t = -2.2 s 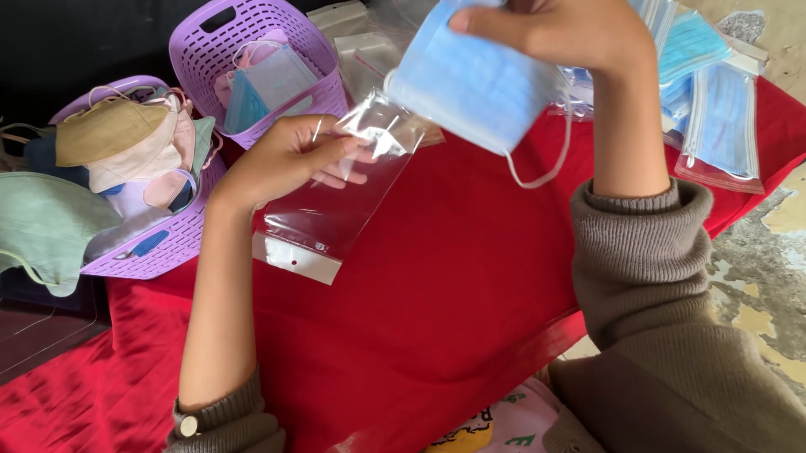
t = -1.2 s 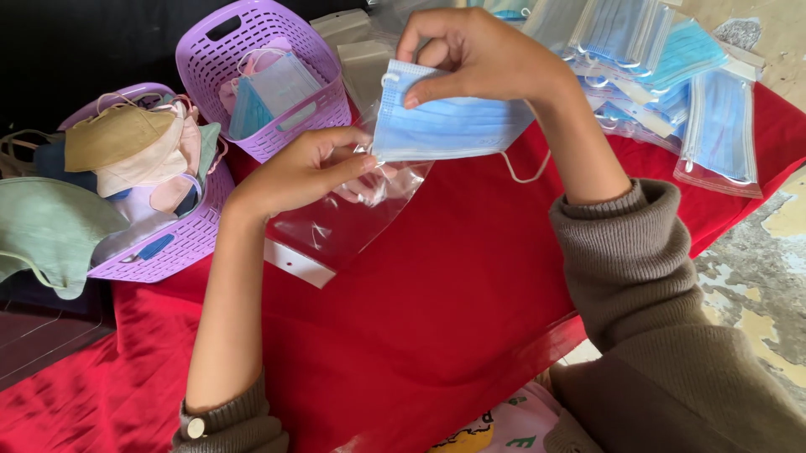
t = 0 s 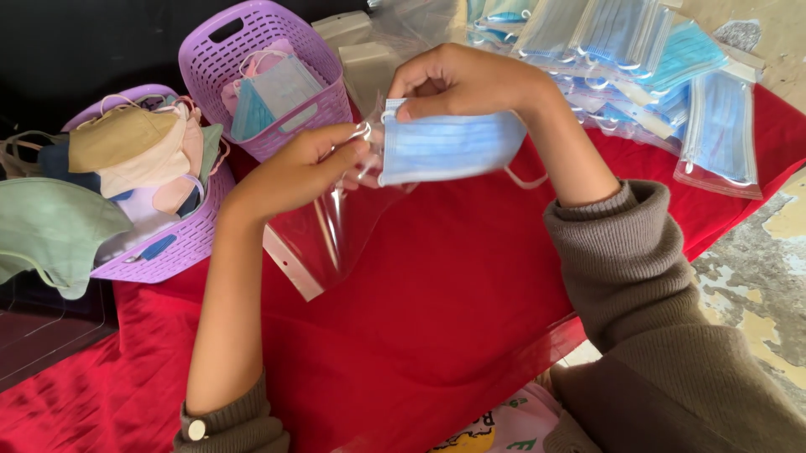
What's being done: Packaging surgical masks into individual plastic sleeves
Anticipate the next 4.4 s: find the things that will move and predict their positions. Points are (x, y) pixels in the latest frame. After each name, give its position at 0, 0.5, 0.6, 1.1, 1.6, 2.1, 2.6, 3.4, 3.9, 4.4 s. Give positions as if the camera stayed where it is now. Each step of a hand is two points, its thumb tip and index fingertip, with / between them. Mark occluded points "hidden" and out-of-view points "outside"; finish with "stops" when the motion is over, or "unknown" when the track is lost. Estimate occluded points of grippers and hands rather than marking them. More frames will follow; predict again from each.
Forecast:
light blue surgical mask: (451, 143) (459, 164) (465, 166) (471, 194) (436, 234) (418, 214) (413, 197) (394, 188) (391, 105) (383, 105)
clear plastic sleeve with white header: (334, 220) (362, 230) (375, 232) (401, 266) (375, 321) (341, 303) (326, 286) (327, 257) (346, 223) (344, 214)
left hand: (368, 147)/(390, 148) (381, 164)/(401, 142) (388, 168)/(405, 144) (395, 183)/(411, 182) (371, 231)/(381, 245) (352, 215)/(364, 222) (341, 194)/(354, 205) (362, 202)/(361, 183) (362, 150)/(364, 135) (347, 150)/(350, 130)
right hand: (398, 118)/(392, 119) (407, 149)/(388, 106) (408, 155)/(383, 107) (401, 192)/(361, 127) (364, 249)/(309, 189) (350, 224)/(308, 180) (380, 174)/(337, 135) (353, 162)/(315, 122) (442, 26)/(435, 7) (458, 55)/(447, 12)

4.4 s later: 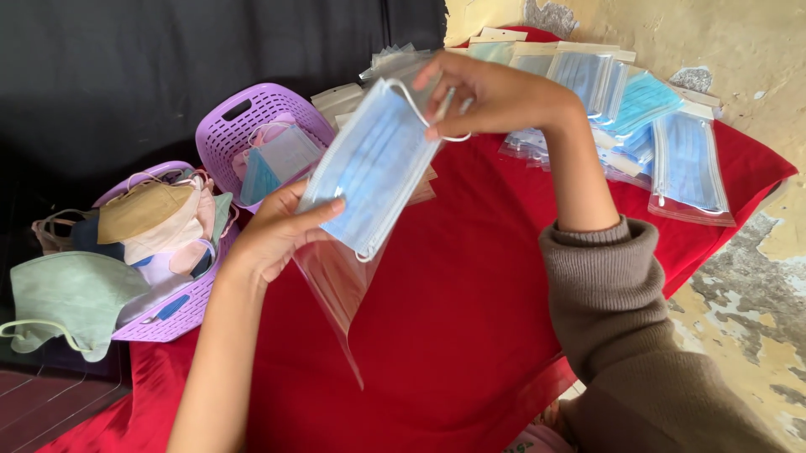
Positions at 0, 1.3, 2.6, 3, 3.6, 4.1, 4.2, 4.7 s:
light blue surgical mask: (371, 167) (378, 169) (350, 200) (333, 224) (330, 236) (298, 196) (296, 191) (302, 142)
clear plastic sleeve with white header: (343, 264) (333, 268) (340, 254) (327, 246) (327, 239) (295, 194) (291, 183) (302, 146)
left hand: (342, 207)/(345, 189) (329, 224)/(338, 198) (357, 201)/(356, 172) (354, 200)/(347, 176) (332, 184)/(326, 146) (267, 153)/(264, 132) (251, 150)/(249, 131) (313, 177)/(293, 186)
right hand: (431, 123)/(420, 89) (419, 92)/(410, 99) (356, 161)/(358, 140) (345, 172)/(332, 162) (313, 166)/(327, 171) (318, 177)/(314, 108) (329, 193)/(344, 161) (348, 160)/(350, 152)

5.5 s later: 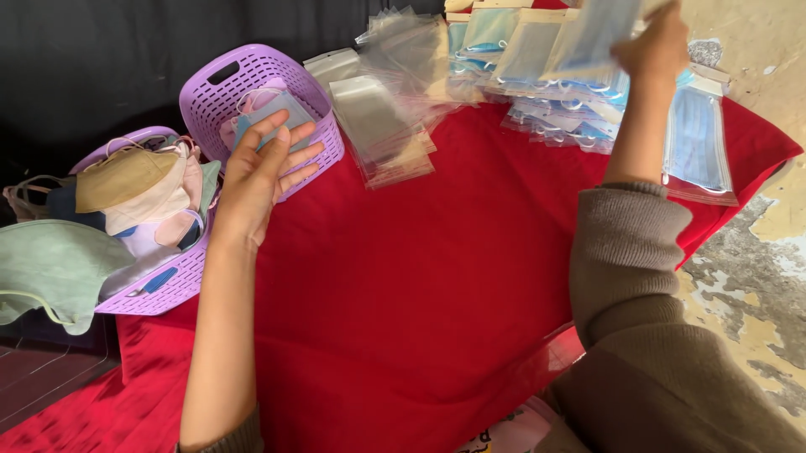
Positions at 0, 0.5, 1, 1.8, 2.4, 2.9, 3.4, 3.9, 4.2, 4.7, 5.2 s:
light blue surgical mask: (602, 31) (591, 65) stops
clear plastic sleeve with white header: (602, 34) (588, 69) stops
turquoise surgical mask: (280, 116) (280, 116) (280, 116) (281, 120) (293, 42) (422, 280) (415, 281) (400, 287) stops
clear plastic sleeve with white header: hidden hidden hidden hidden (383, 127) (402, 126) (398, 119) (378, 208) (397, 299) (392, 286) (320, 286)
left hand: (282, 130)/(288, 114) (230, 138)/(229, 129) (276, 145)/(248, 127) (278, 154)/(259, 145) (277, 122)/(279, 116) (363, 258)/(367, 272) (348, 253)/(365, 242) (389, 295)/(326, 198) (296, 280)/(343, 202) (333, 253)/(338, 234) (300, 298)/(304, 304)
right hand: (621, 51)/(656, 15) (501, 89)/(511, 96) (447, 163)/(461, 161) (439, 166)/(453, 165) (404, 162)/(430, 152) (434, 138)/(449, 135) (420, 115)/(439, 116) (377, 198)/(380, 198) (419, 261)/(403, 268) (375, 239)/(365, 231) (375, 220)/(355, 212)

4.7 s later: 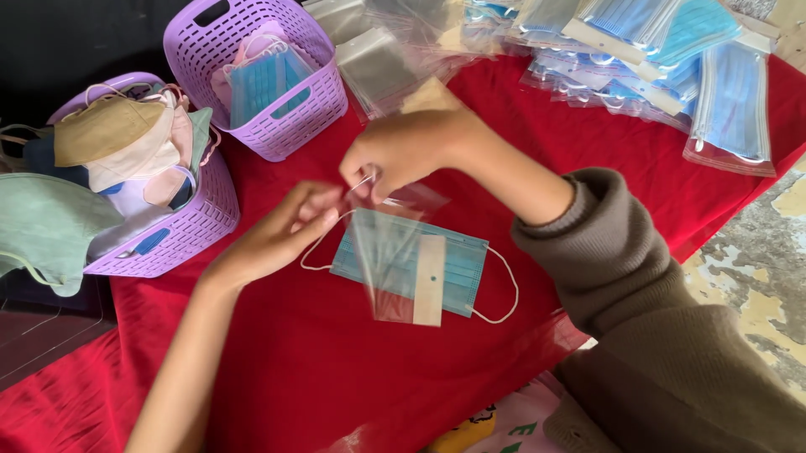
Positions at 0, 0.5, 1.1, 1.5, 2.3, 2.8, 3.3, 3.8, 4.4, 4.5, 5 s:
turquoise surgical mask: (408, 262) (408, 262) (408, 262) (408, 264) (379, 224) (375, 163) (418, 129) (423, 157) (404, 194) stops
clear plastic sleeve with white header: (397, 258) (320, 257) (311, 310) (289, 312) (289, 279) (316, 269) (325, 266) (338, 290) (328, 299) (319, 305) (320, 309)
left hand: (334, 221)/(339, 201) (298, 270)/(302, 276) (330, 242)/(340, 236) (309, 235)/(319, 238) (299, 218)/(309, 214) (309, 204)/(325, 188) (331, 211)/(344, 206) (348, 236)/(368, 226) (347, 229)/(362, 232) (348, 229)/(367, 224) (357, 235)/(373, 218)
right hand: (380, 207)/(369, 198) (382, 187)/(359, 178) (330, 226)/(311, 200) (366, 218)/(367, 211) (346, 192)/(321, 186) (340, 137)/(347, 129) (372, 101)/(382, 88) (378, 142)/(364, 123) (376, 193)/(358, 172) (381, 191)/(364, 169) (378, 209)/(363, 194)

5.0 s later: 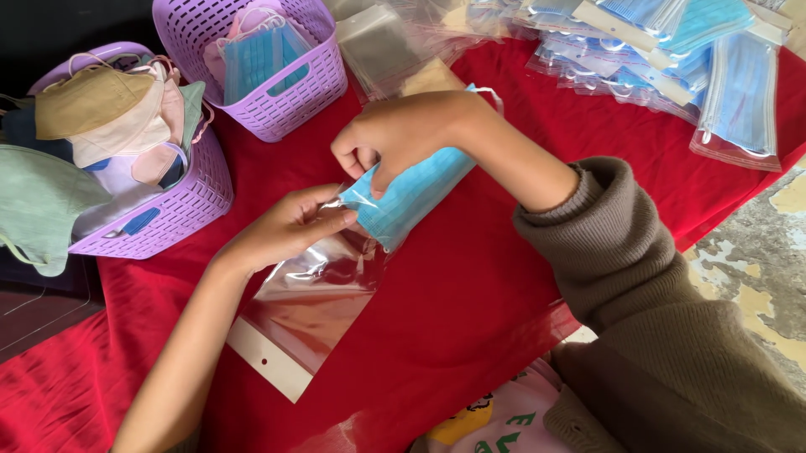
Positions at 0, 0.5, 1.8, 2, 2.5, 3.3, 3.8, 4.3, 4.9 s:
turquoise surgical mask: (413, 182) (391, 177) (363, 158) (356, 175) (345, 170) (350, 212) (338, 199) (339, 130) (319, 16)
clear plastic sleeve with white header: (317, 296) (322, 287) (331, 252) (337, 259) (345, 227) (352, 221) (341, 206) (341, 136) (327, 31)
left hand: (357, 221)/(373, 204) (343, 209)/(353, 202) (338, 189)/(328, 200) (333, 185)/(344, 177) (321, 169)/(332, 162) (307, 154)/(319, 147) (293, 147)/(302, 137) (337, 183)/(336, 180) (329, 175)/(337, 152)
right hand: (379, 195)/(364, 178) (347, 176)/(328, 164) (346, 121)/(364, 99) (339, 131)/(368, 97) (335, 115)/(324, 65) (322, 133)/(327, 145) (334, 140)/(294, 65) (340, 65)/outside (380, 53)/(372, 47)

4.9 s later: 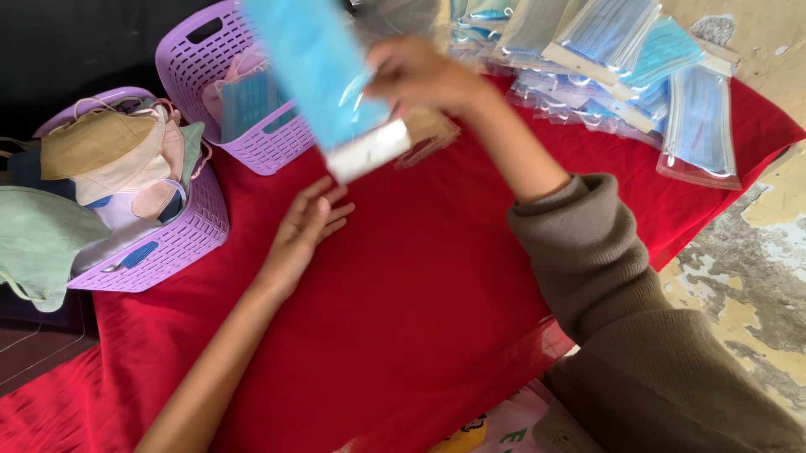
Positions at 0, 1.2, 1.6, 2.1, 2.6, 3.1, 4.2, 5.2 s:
turquoise surgical mask: (312, 63) (529, 10) stops
clear plastic sleeve with white header: (320, 76) (527, 14) stops
turquoise surgical mask: (249, 106) (249, 106) (257, 91) (248, 90) (262, 50) (397, 269) stops
clear plastic sleeve with white header: hidden (385, 98) (385, 98) (385, 98) (385, 98) (379, 95) (407, 168) (317, 135)
left hand: (322, 203)/(330, 182) (268, 135)/(277, 146) (261, 117)/(236, 110) (216, 100)/(195, 65) (231, 36)/(227, 27) (388, 218)/(392, 194) (389, 172)/(399, 166) (262, 108)/(263, 113)
right hand: (369, 92)/(361, 87) (425, 202)/(441, 203) (430, 246)/(449, 244) (426, 237)/(442, 237) (419, 156)/(409, 150) (420, 152)/(424, 147) (386, 95)/(348, 79) (371, 117)/(289, 45)

